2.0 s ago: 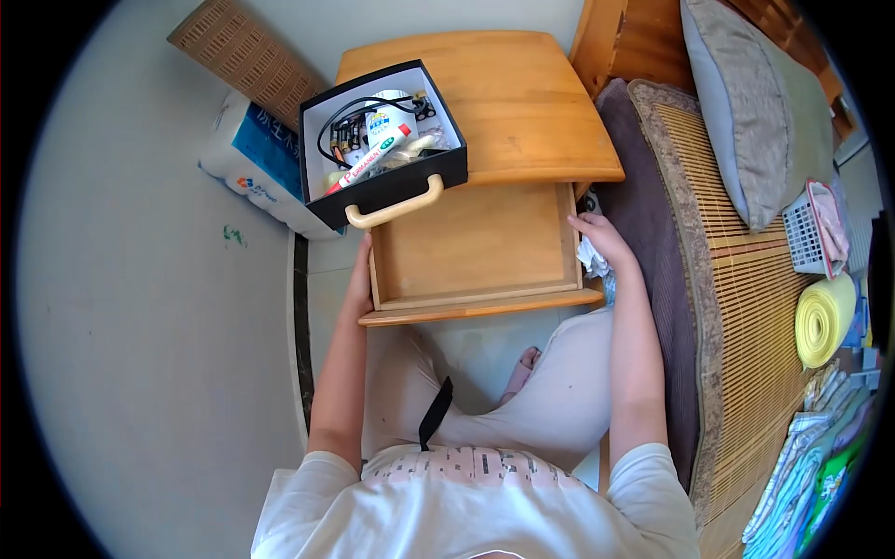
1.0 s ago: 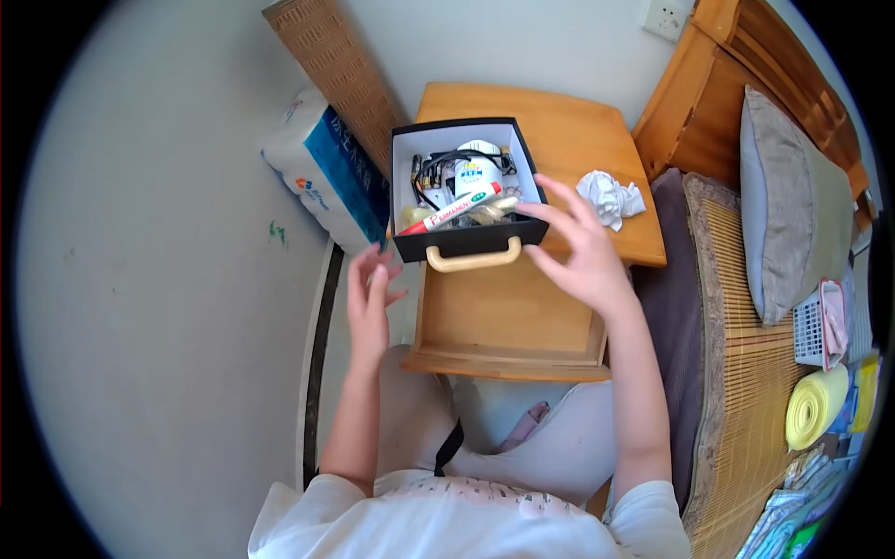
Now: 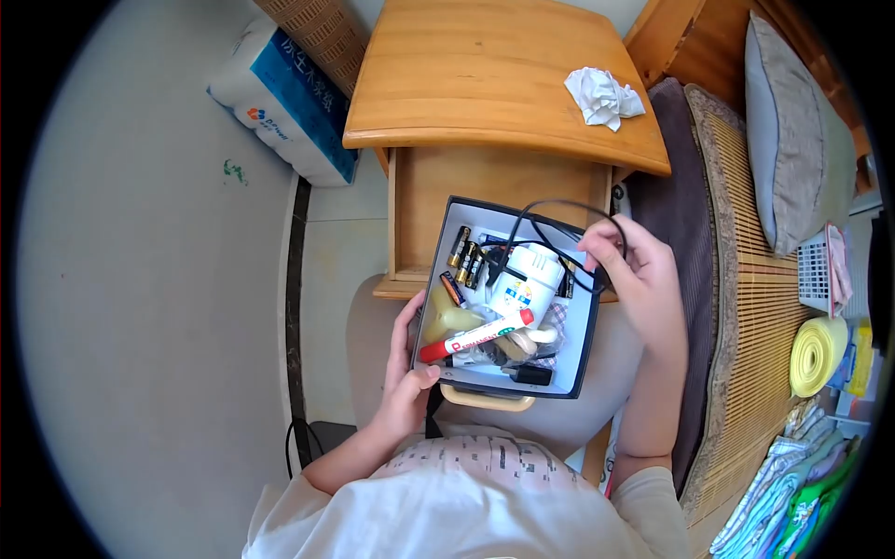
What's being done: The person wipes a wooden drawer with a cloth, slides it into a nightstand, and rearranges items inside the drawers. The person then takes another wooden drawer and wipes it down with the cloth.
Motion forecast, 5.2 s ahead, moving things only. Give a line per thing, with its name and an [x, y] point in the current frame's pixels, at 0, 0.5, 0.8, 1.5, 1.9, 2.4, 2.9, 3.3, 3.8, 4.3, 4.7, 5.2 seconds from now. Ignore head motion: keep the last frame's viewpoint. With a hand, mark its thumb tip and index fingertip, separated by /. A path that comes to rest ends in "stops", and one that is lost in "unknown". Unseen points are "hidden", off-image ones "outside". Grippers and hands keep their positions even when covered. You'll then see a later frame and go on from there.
black storage box with beige handle: [510, 299] [517, 296] [513, 302] [476, 254] [465, 248] [476, 242] [489, 245] [481, 213] [482, 209] [479, 198] [464, 199] [458, 199]
red and white marker: [477, 335] [472, 333] [487, 346] [454, 296] [506, 305] [457, 304] [464, 306] [473, 254] [453, 254] [457, 244] [460, 237] [448, 235]
black cable: [562, 245] [502, 254] [508, 268] [471, 233] [458, 229] [468, 220] [482, 218] [468, 199] [482, 195] [476, 183] [464, 187] [456, 188]
left hand: [440, 373]/[423, 293] [452, 371]/[433, 291] [443, 363]/[438, 298] [422, 320]/[406, 265] [410, 312]/[398, 267] [416, 313]/[399, 258] [429, 309]/[420, 255] [430, 251]/[430, 221] [434, 248]/[425, 220] [449, 247]/[438, 192] [438, 252]/[439, 210] [392, 285]/[363, 264]
right hand: [580, 250]/[577, 245] [476, 287]/[474, 262] [494, 314]/[482, 301] [488, 307]/[493, 281] [543, 306]/[546, 293] [526, 286]/[525, 271] [487, 272]/[474, 208] [488, 271]/[489, 217] [472, 269]/[466, 233] [473, 250]/[471, 224] [505, 252]/[515, 229] [528, 324]/[525, 332]

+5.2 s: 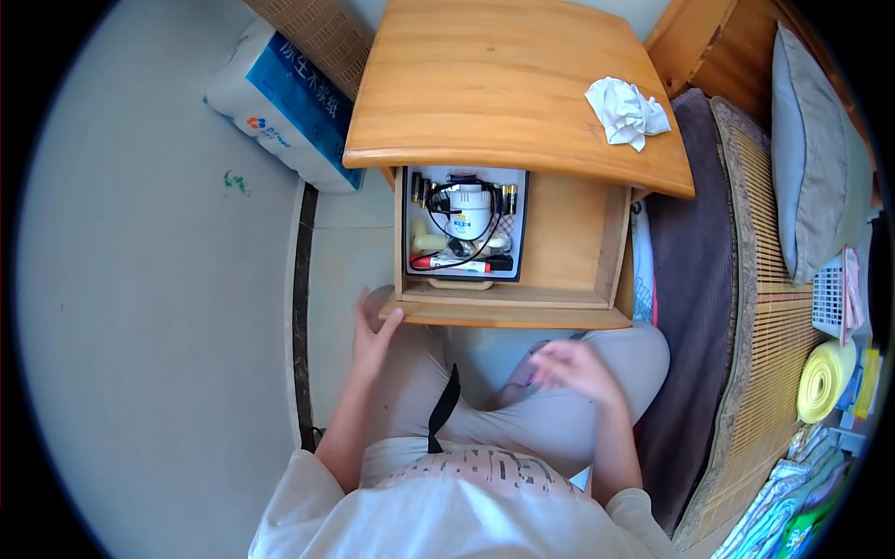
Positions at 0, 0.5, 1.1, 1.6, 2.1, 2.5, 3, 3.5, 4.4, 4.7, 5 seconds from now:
wooden drawer: [509, 247] [519, 239] [513, 185] [514, 194] stops
wooden drawer: hidden hidden [497, 221] [498, 225] [499, 256] [508, 267] [517, 289] [526, 305] [483, 333] [479, 332] [458, 339]
toothbrush pack with blue mats: hidden hidden hidden hidden [504, 248] [504, 248] [504, 248] [519, 306] [486, 100] [488, 69] [484, 64]
left hand: [399, 308]/[369, 283] [418, 307]/[403, 269] [413, 190]/[364, 165] [417, 260]/[400, 232] [433, 289]/[413, 260] [433, 306]/[420, 295] [450, 302]/[442, 292] [482, 311]/[468, 239] [427, 114]/[393, 55] [461, 63]/[424, 49] [407, 61]/[357, 39]
right hand: [538, 350]/[536, 357] [573, 296]/[558, 296] [566, 206]/[565, 202] [519, 217]/[519, 217] [506, 296]/[512, 297] [520, 293]/[515, 303] [543, 327]/[537, 337] [545, 365]/[542, 367] [533, 386]/[527, 388] [521, 388]/[517, 388] [502, 377]/[499, 382]

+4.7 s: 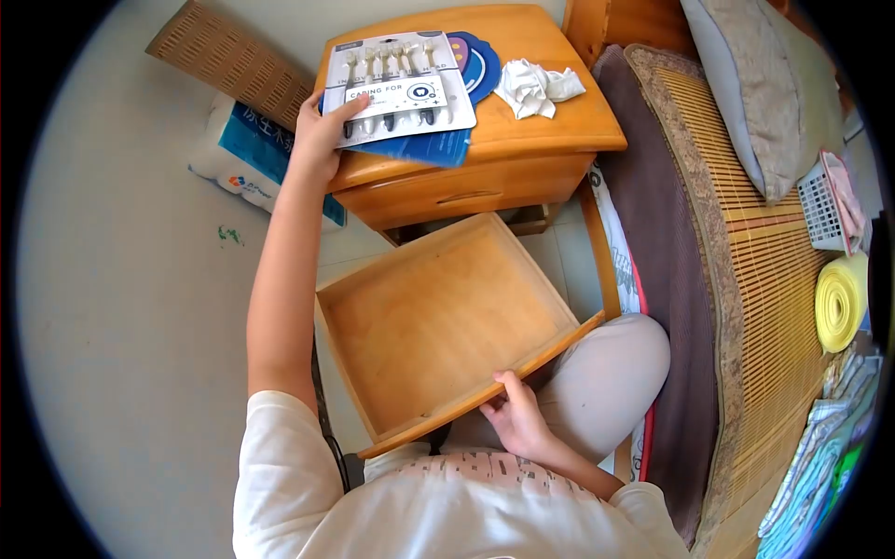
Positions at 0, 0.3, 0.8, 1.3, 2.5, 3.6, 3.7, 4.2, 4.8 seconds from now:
white cloth: [536, 88] [536, 88] [536, 88] [536, 88] [765, 257] [830, 349] [848, 354] hidden hidden
wooden drawer: [447, 327] [433, 338] [376, 370] [141, 373] hidden outside outside hidden outside
left hand: [369, 94]/[346, 90] [319, 105]/[279, 99] [284, 424]/[288, 425] [165, 542]/[104, 497] unknown
right hand: [495, 373]/[495, 376] [476, 367]/[478, 373] [436, 373]/[453, 381] [487, 99]/[490, 45] [788, 231]/[650, 222] [827, 396]/[754, 361] [844, 425]/[766, 383] unknown

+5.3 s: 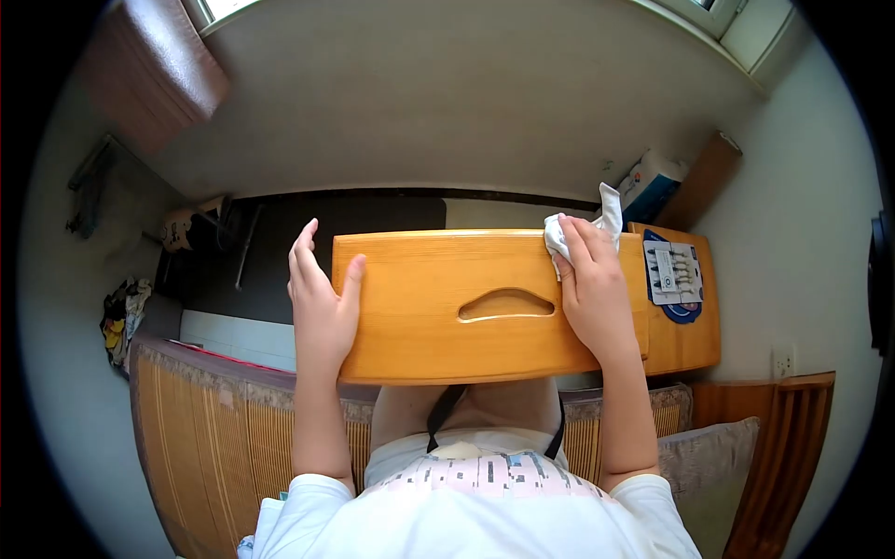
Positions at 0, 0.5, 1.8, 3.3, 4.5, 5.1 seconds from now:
white cloth: [580, 233] [455, 255] [416, 378] [524, 394] [599, 341] [514, 378]
wooden drawer: [487, 305] [479, 318] [457, 315] [539, 292] [539, 305] [542, 313]
left hand: [365, 260]/[347, 236] [455, 382]/[474, 325] [436, 396]/[410, 371] [523, 387]/[513, 376] [510, 399]/[491, 390] [506, 392]/[486, 390]
right hand: [563, 256]/[569, 222] [468, 263]/[462, 236] [431, 391]/[410, 370] [534, 397]/[517, 384] [597, 351]/[587, 336] [527, 382]/[515, 371]

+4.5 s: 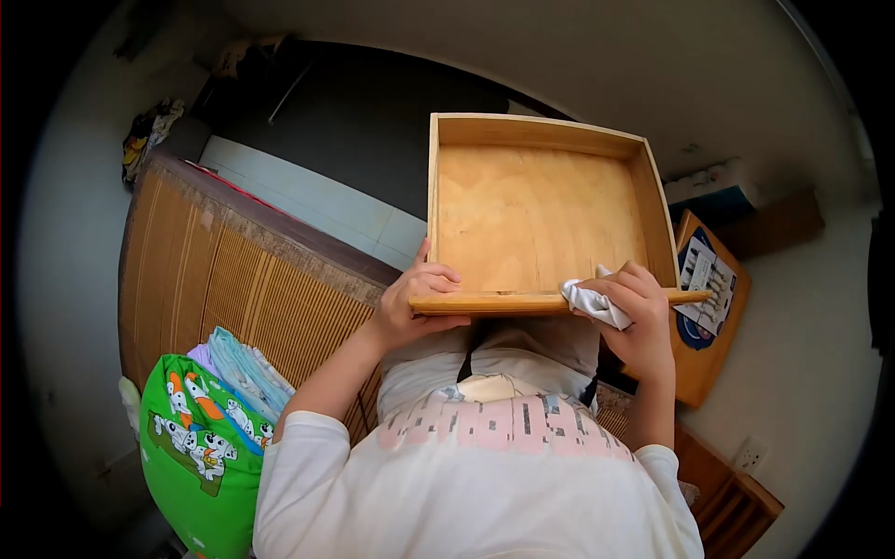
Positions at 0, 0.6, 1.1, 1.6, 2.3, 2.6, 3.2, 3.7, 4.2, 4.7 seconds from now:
white cloth: [594, 300] [471, 291] [487, 281] [565, 291] [584, 290] [679, 309] [672, 321] [748, 269] [737, 266] [670, 209]
wooden drawer: [545, 224] [546, 236] [551, 242] [549, 245] [555, 250] [554, 248] [568, 256] [593, 255] [576, 281] [569, 248]
left hand: [464, 317]/[443, 294] [461, 306]/[440, 292] [458, 306]/[437, 289] [455, 300]/[432, 283] [455, 294]/[436, 275] [449, 289]/[430, 270] [450, 285]/[431, 266] [445, 192]/[429, 181] [429, 172]/[442, 168] [391, 115]/[445, 144]
right hand: [587, 312]/[583, 287] [487, 305]/[476, 283] [505, 302]/[497, 276] [573, 306]/[567, 283] [594, 300]/[595, 285] [659, 309]/[669, 298] [667, 314]/[669, 299] [759, 254]/[746, 245] [754, 256]/[742, 241] [657, 226]/[661, 186]

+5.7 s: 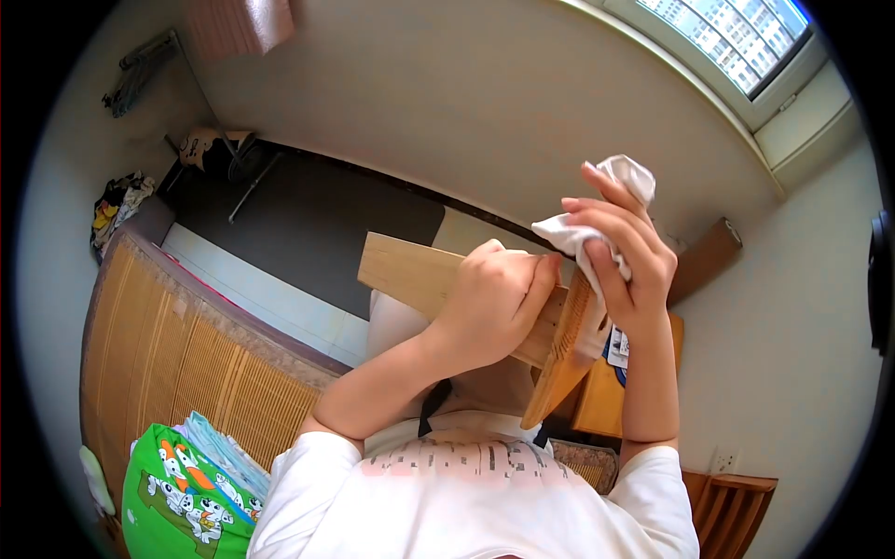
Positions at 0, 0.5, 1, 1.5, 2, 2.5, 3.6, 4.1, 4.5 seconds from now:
white cloth: [594, 231] [580, 266] [528, 360] [572, 322] [527, 321] [570, 322] [628, 294] [704, 315] [663, 305]
wooden drawer: [496, 310] [504, 294] [525, 267] [534, 256] [552, 263] [488, 285] [486, 279] [570, 279] [527, 284]
left hand: [547, 270]/[539, 282] [549, 226]/[531, 264] [499, 204]/[504, 230] [464, 191]/[481, 211] [432, 213]/[462, 213] [364, 237]/[385, 233] [356, 218]/[393, 221] [341, 234]/[393, 224] [328, 292]/[366, 270]
right hand: [571, 252]/[564, 235] [558, 301]/[559, 271] [512, 373]/[519, 340] [537, 348]/[551, 317] [500, 343]/[501, 325] [541, 332]/[545, 316] [618, 298]/[619, 286] [704, 310]/[708, 289] [649, 312]/[667, 295]

